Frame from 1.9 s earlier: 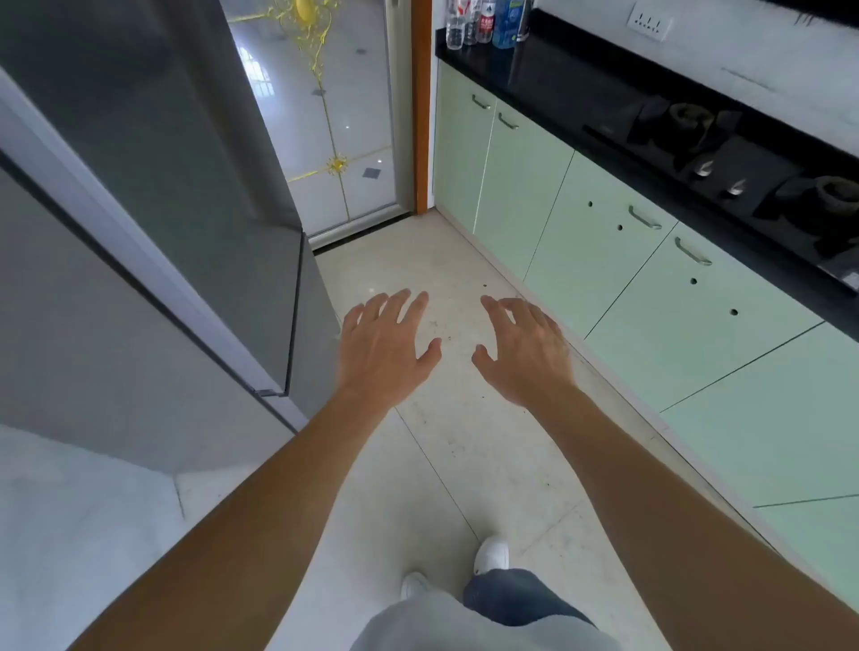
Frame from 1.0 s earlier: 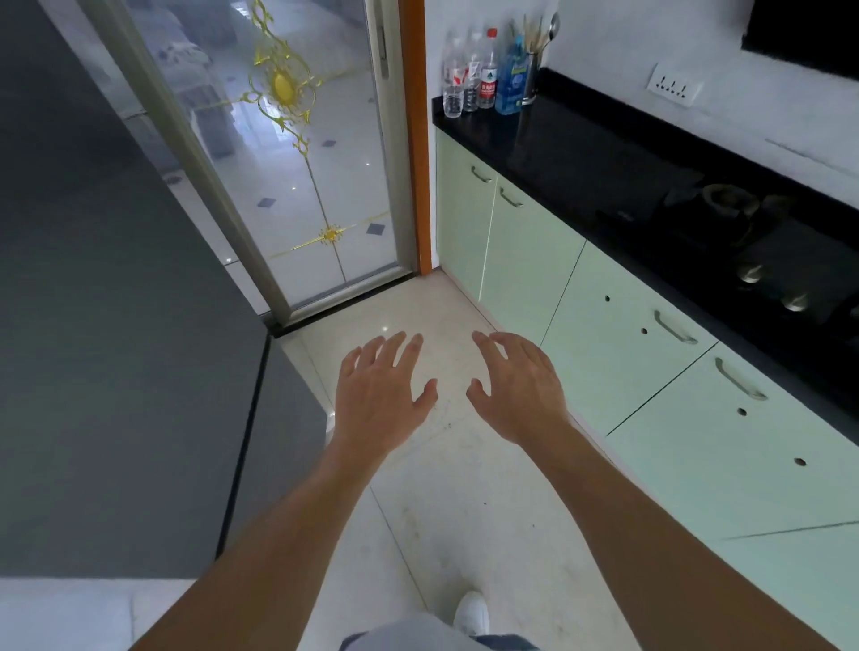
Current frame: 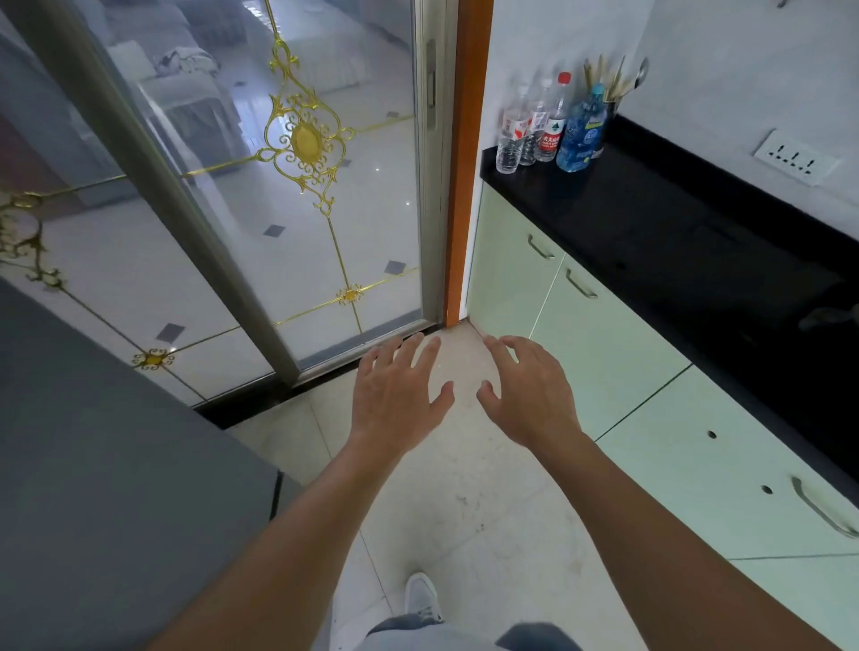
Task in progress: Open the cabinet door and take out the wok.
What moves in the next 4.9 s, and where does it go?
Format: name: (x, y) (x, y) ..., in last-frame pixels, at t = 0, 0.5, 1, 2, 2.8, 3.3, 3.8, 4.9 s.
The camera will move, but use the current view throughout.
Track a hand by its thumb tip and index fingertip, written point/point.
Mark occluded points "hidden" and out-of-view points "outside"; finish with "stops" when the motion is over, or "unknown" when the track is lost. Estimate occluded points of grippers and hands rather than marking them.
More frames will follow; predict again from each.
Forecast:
light green cabinet door: (510, 275) (510, 275) (510, 275) (510, 275) (510, 275) (500, 280) (480, 271) (470, 254)
light green cabinet door: (604, 349) (604, 349) (604, 349) (604, 349) (604, 349) (599, 367) (593, 396) (607, 434)
left hand: (450, 382)/(432, 340) (453, 293)/(441, 262) (507, 205)/(501, 180) (532, 229)/(544, 218) (534, 276)/(550, 256) (502, 282)/(521, 263) (462, 281)/(478, 264) (458, 266)/(483, 253)
right hand: (483, 384)/(491, 343) (477, 307)/(486, 277) (518, 208)/(529, 184) (545, 273)/(569, 264) (548, 290)/(574, 282) (533, 298)/(555, 293) (506, 333)/(532, 328) (508, 329)/(542, 312)

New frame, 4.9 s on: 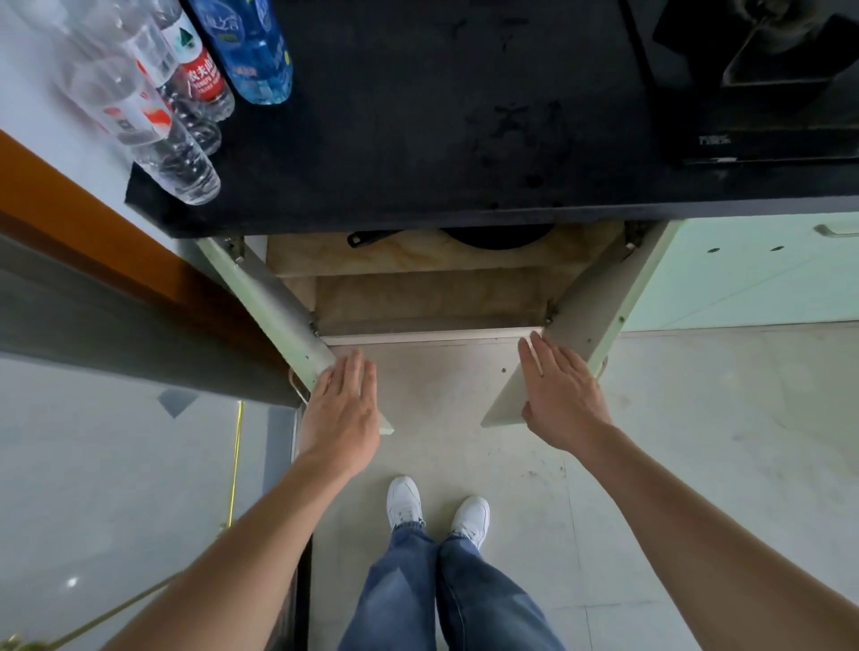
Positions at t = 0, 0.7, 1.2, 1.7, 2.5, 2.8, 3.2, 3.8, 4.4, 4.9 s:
light green cabinet door: (285, 326) (253, 364) (247, 362) (246, 344) stops
light green cabinet door: (591, 319) (616, 344) (635, 346) (611, 352) stops
black wok with long handle: (494, 236) (494, 236) (494, 236) (494, 236) (494, 236) (490, 230) (483, 232) (487, 232) (473, 234) (466, 238)
left hand: (365, 410)/(366, 351) (298, 473)/(275, 418) (293, 470)/(273, 418) (366, 407)/(345, 358) (381, 273)/(368, 240) (380, 264)/(362, 226) (403, 284)/(386, 258) (419, 276)/(427, 281) (438, 316)/(445, 316) (441, 318)/(447, 330)
right hand: (521, 398)/(527, 335) (608, 441)/(617, 380) (621, 447)/(637, 390) (567, 396)/(590, 336) (418, 296)/(434, 258) (412, 285)/(429, 253) (414, 256)/(433, 245) (419, 256)/(418, 269) (432, 278)/(429, 284) (423, 295)/(426, 312)

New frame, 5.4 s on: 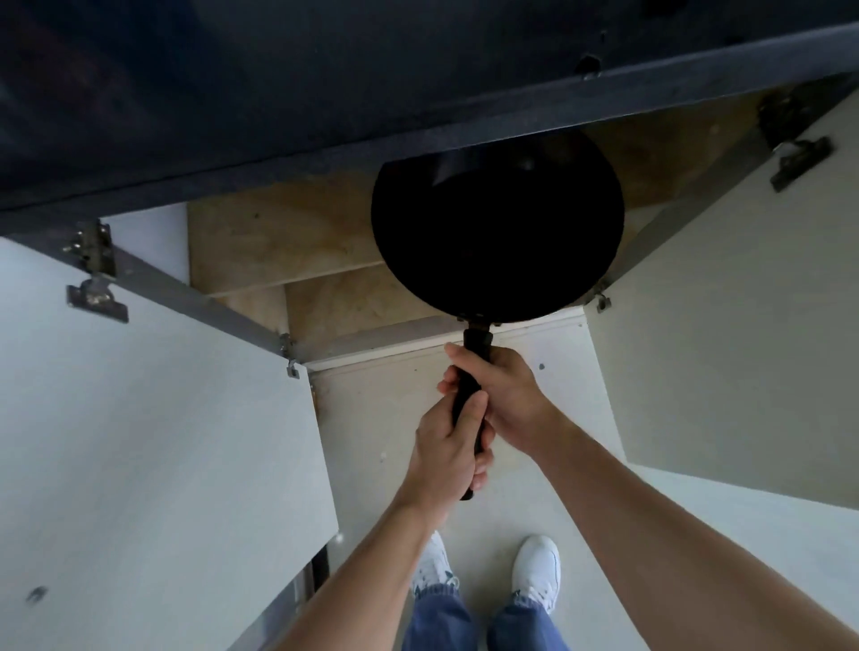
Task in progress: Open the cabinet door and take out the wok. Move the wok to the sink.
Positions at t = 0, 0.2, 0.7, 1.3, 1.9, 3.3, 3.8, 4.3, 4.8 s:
black wok with long handle: (497, 226) (510, 258) (698, 334) outside hidden hidden hidden hidden hidden
left hand: (480, 395)/(486, 422) (497, 484)/(499, 523) outside unknown
right hand: (444, 352)/(450, 378) (450, 419)/(463, 445) outside unknown

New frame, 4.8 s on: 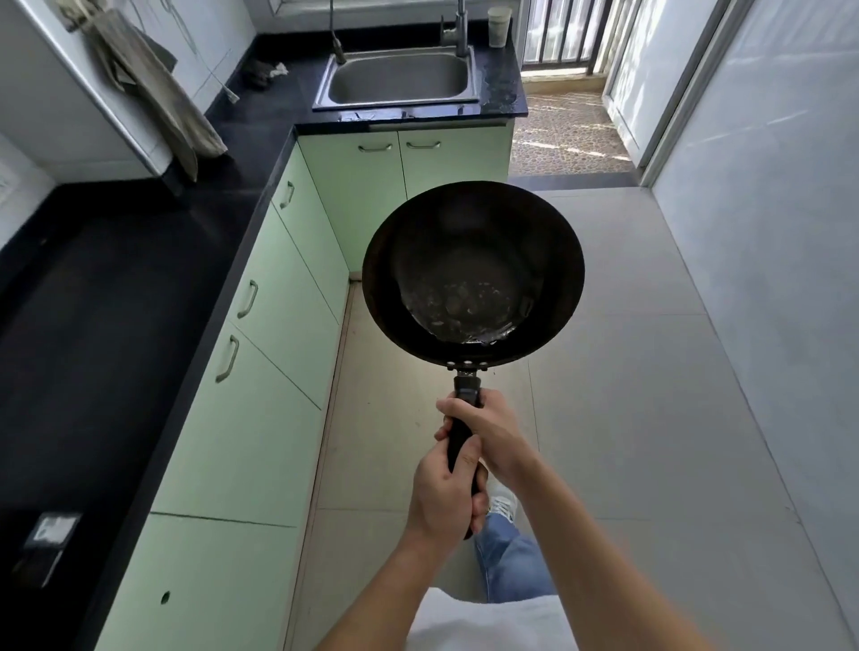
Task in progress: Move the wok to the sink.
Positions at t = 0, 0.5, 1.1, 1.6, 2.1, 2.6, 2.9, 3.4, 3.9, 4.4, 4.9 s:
black wok with long handle: (474, 274) (483, 141) (417, 77) (384, 45) (393, 20) (403, 21) (405, 33) (396, 48) stops
left hand: (473, 441)/(480, 468) (496, 261)/(501, 277) (420, 168)/(423, 179) (382, 121)/(383, 130) (394, 79)/(395, 88) (406, 70)/(406, 75) (404, 79)/(406, 84) (394, 94)/(397, 97) stops
right hand: (437, 408)/(445, 415) (464, 253)/(468, 257) (399, 164)/(405, 166) (367, 120)/(370, 122) (380, 85)/(384, 83) (392, 76)/(395, 72) (392, 81)/(394, 82) (384, 92)/(386, 92) (383, 96)/(387, 100) (393, 87)/(400, 96) (430, 51)/(433, 47)

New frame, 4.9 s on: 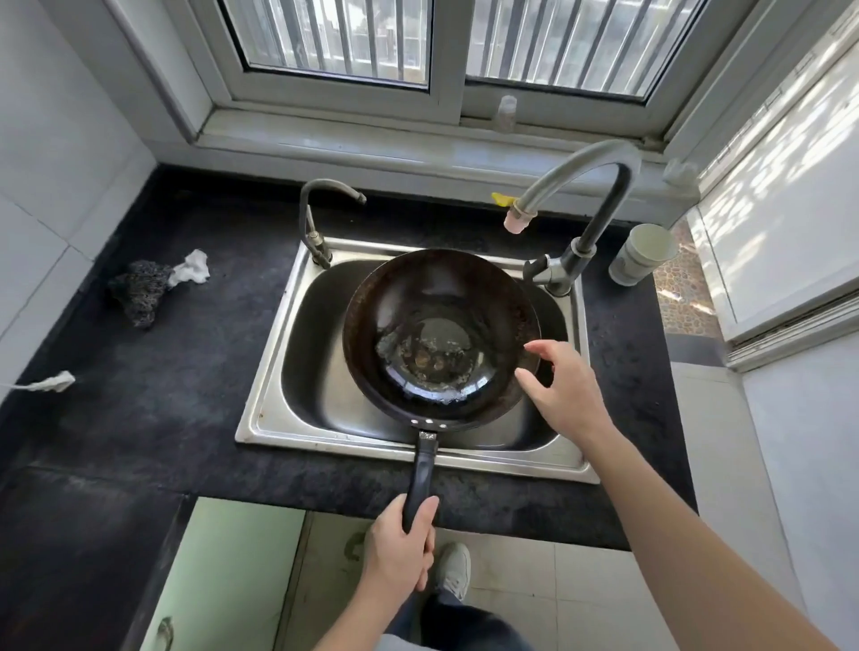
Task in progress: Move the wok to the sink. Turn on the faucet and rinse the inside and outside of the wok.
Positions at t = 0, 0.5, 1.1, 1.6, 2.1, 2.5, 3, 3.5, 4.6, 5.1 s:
black wok with long handle: (442, 340) (445, 338) (447, 336) (447, 336) (446, 336) (446, 337) (441, 342) (427, 348) (422, 351) (426, 357)
left hand: (434, 503)/(429, 531) (435, 498)/(429, 527) (436, 497)/(430, 525) (437, 495)/(433, 524) (436, 497)/(431, 527) (435, 499)/(438, 525) (423, 504)/(429, 537) (407, 517)/(412, 558) (409, 530)/(416, 576) (431, 536)/(446, 578)
right hand: (519, 375)/(524, 351) (541, 270)/(536, 270) (544, 275)/(537, 258) (538, 283)/(534, 260) (541, 322)/(543, 300) (454, 451)/(460, 459) (398, 459)/(401, 481) (381, 474)/(387, 482) (387, 482)/(395, 497) (393, 490)/(413, 503)

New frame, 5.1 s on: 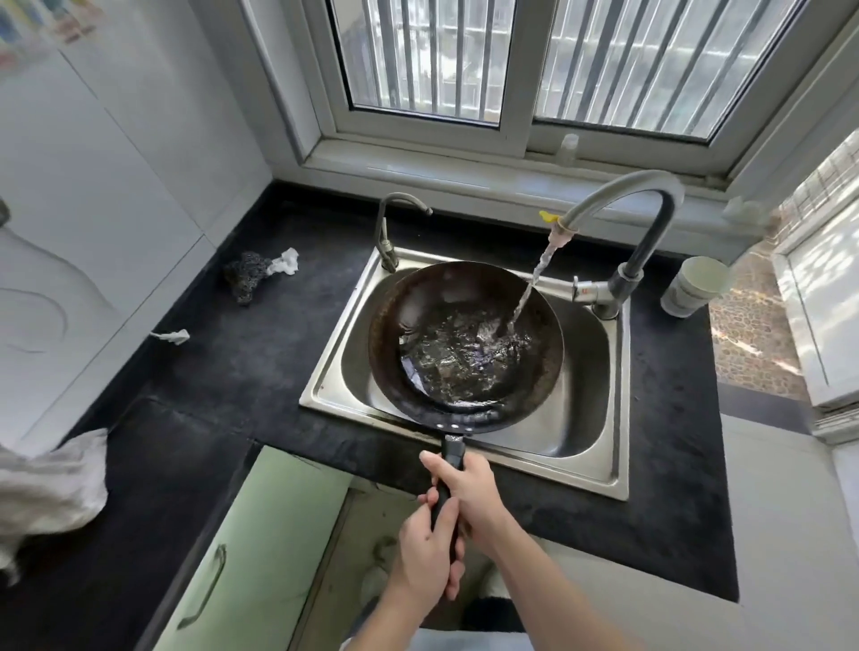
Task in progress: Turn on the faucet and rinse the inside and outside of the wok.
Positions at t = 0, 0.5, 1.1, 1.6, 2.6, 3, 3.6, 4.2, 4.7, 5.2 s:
black wok with long handle: (466, 348) (441, 370) (472, 342) (445, 356) (477, 359) (456, 350) (467, 352) (470, 356) (488, 365) (457, 353)
left hand: (451, 503)/(459, 543) (403, 532)/(401, 571) (439, 481)/(441, 520) (420, 502)/(420, 536) (444, 509)/(439, 543) (422, 493)/(420, 529) (439, 493)/(438, 524) (435, 491)/(432, 526) (453, 496)/(453, 532) (421, 491)/(413, 528)
right hand: (422, 460)/(438, 474) (388, 484)/(396, 496) (424, 442)/(432, 455) (400, 462)/(407, 473) (423, 466)/(429, 477) (403, 458)/(409, 468) (419, 458)/(426, 463) (417, 457)/(424, 468) (438, 463)/(445, 471) (399, 453)/(404, 459)

